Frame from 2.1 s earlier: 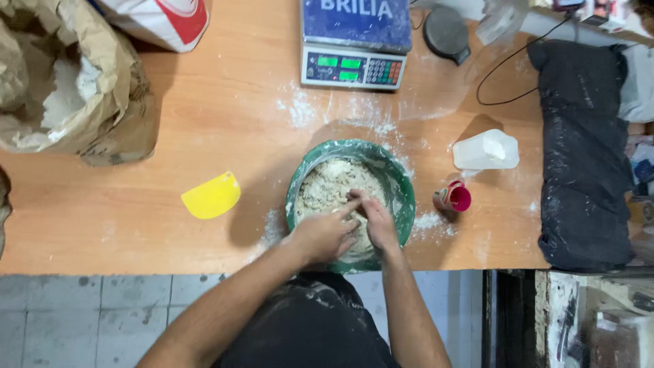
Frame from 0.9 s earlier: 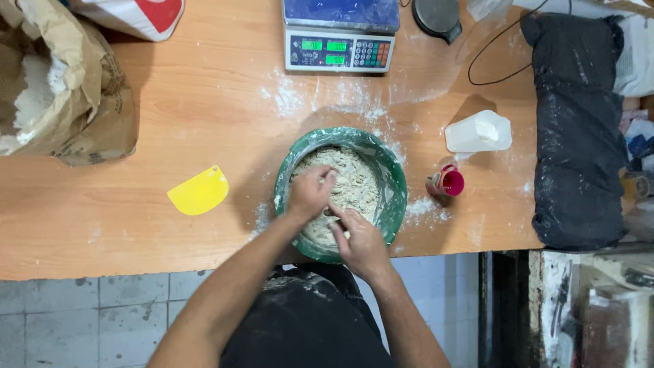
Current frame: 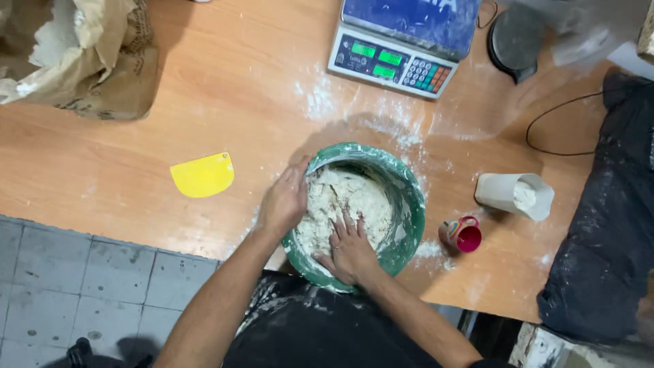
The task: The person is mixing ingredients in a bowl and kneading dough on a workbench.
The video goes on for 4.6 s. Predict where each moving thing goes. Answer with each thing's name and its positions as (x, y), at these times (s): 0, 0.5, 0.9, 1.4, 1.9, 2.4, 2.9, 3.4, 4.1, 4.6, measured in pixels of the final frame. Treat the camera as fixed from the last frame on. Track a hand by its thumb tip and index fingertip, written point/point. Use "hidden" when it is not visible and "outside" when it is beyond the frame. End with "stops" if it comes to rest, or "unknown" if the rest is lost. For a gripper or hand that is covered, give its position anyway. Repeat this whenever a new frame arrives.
green plastic mixing bowl: (354, 217) (348, 216) (346, 238) (343, 239) (347, 226) (342, 232) (349, 228) (329, 238) (342, 242) (339, 233)
shaggy dough: (345, 212) (334, 212) (335, 238) (333, 227) (343, 218) (337, 220) (347, 215) (329, 238) (333, 239) (338, 237)
left hand: (303, 182)/(307, 155) (292, 200)/(282, 179) (305, 186)/(307, 170) (304, 188)/(300, 173) (296, 188)/(296, 166) (306, 185)/(306, 167) (287, 217)/(274, 194) (303, 193)/(306, 176) (299, 207)/(291, 197) (310, 188)/(301, 185)
right hand: (316, 259)/(333, 233) (352, 206)/(360, 186) (310, 230)/(317, 210) (335, 260)/(336, 231) (303, 235)/(311, 226) (337, 255)/(344, 246) (292, 212)/(299, 188) (351, 274)/(340, 252) (330, 207)/(351, 184) (357, 281)/(333, 260)

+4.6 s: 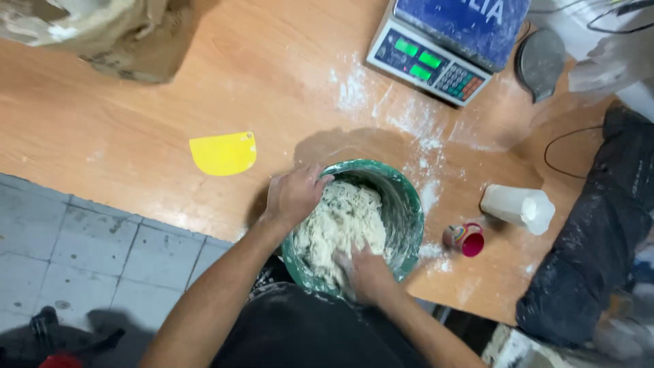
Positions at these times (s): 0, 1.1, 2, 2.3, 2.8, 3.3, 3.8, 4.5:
green plastic mixing bowl: (353, 229) (359, 214) (359, 193) (377, 188) (364, 195) (361, 216) (369, 215) (360, 227)
shaggy dough: (340, 227) (348, 206) (350, 190) (356, 184) (355, 188) (353, 206) (360, 204) (347, 211)
left hand: (330, 178)/(320, 172) (305, 173)/(299, 155) (318, 156)/(311, 132) (324, 162)/(315, 137) (306, 198)/(292, 181) (305, 186)/(294, 164) (325, 170)/(319, 161) (305, 237)/(279, 206)
right hand: (352, 274)/(332, 249) (325, 223)/(324, 194) (357, 220)/(372, 189) (352, 135)/(346, 134) (347, 222)/(347, 196) (351, 245)/(345, 221) (322, 228)/(332, 222) (345, 256)/(329, 227)

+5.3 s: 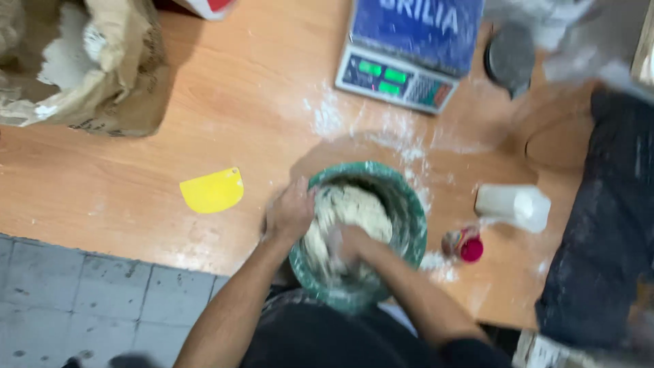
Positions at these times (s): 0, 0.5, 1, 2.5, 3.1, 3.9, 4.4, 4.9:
shaggy dough: (348, 222) (347, 220) (342, 233) (348, 238) (354, 230) (363, 241) (366, 249) (361, 245)
left hand: (314, 189)/(306, 188) (315, 190)/(305, 180) (310, 249)/(297, 221) (359, 261)/(361, 242) (375, 288)/(410, 268) (350, 261)/(356, 222) (322, 214)/(349, 229) (344, 259)/(332, 249)
right hand: (335, 260)/(339, 249) (347, 227)/(337, 202) (367, 234)/(356, 218) (356, 274)/(359, 256) (360, 269)/(350, 257) (385, 283)/(376, 251) (335, 300)/(344, 265) (361, 276)/(361, 262)

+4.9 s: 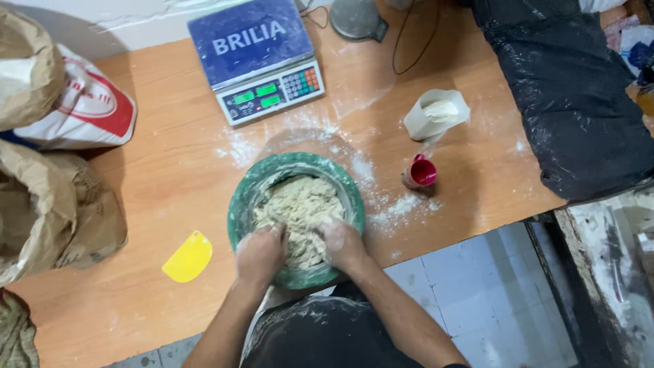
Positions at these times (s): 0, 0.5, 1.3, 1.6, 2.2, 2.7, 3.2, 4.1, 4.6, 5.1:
shaggy dough: (299, 215) (312, 212) (321, 197) (315, 198) (266, 227) (292, 207) (310, 206) (299, 231) stops
red mug: (420, 173) (420, 173) (420, 173) (420, 173) (420, 173) (412, 167) (317, 215) (270, 241) stops
left hand: (286, 233)/(279, 232) (308, 206)/(307, 204) (337, 196)/(323, 206) (408, 185)/(404, 169) (398, 172)/(391, 148) (420, 179)/(412, 149) (345, 226)/(310, 195) (275, 264)/(266, 225) (269, 261)/(264, 226) (267, 264)/(264, 227)
right hand: (317, 238)/(313, 228) (323, 255)/(325, 253) (333, 242)/(332, 241) (321, 233)/(315, 228) (289, 249)/(278, 250) (320, 211)/(313, 217) (319, 239)/(322, 239) (307, 260)/(309, 254) (295, 265)/(305, 255) (296, 262)/(301, 254)

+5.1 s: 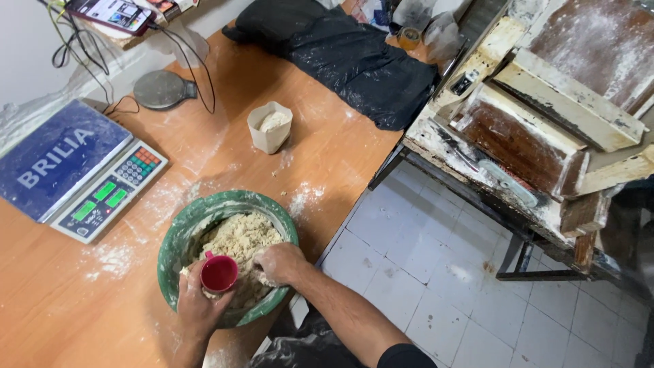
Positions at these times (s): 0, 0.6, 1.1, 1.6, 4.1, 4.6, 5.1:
shaggy dough: (240, 250) (239, 264) (253, 219) stops
red mug: (219, 274) (214, 274) (306, 206) (380, 151) (557, 8) outside (444, 104)
left hand: (233, 292)/(206, 261) (243, 280)/(211, 256) unknown
right hand: (259, 275)/(260, 266) (245, 262)/(245, 253) (302, 225)/(293, 220) (432, 134)/(424, 139) unknown

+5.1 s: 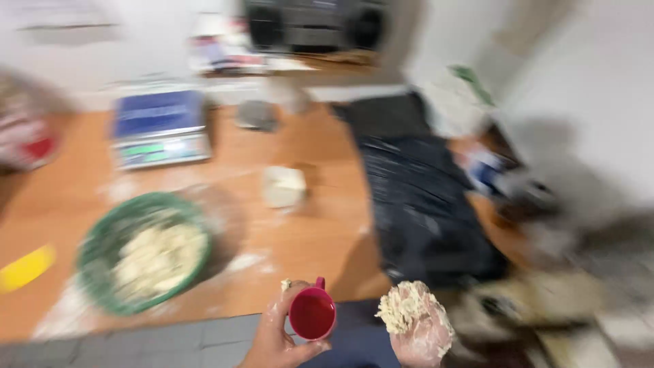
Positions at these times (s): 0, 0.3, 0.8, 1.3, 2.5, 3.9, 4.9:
red mug: (312, 313) (146, 313) (106, 218) (98, 217) (90, 182) (124, 210) (91, 193)
left hand: (328, 346)/(313, 293) (169, 327)/(141, 292) (109, 236)/(100, 201) (94, 237)/(104, 202) (99, 196)/(109, 178) (116, 228)/(126, 198) (91, 213)/(85, 199)
right hand: (410, 337)/(395, 324) (282, 272)/(271, 269) (184, 220)/(180, 217) (191, 185)/(185, 185) (180, 201)/(177, 199) (193, 211)/(189, 209) (156, 211)/(164, 206)

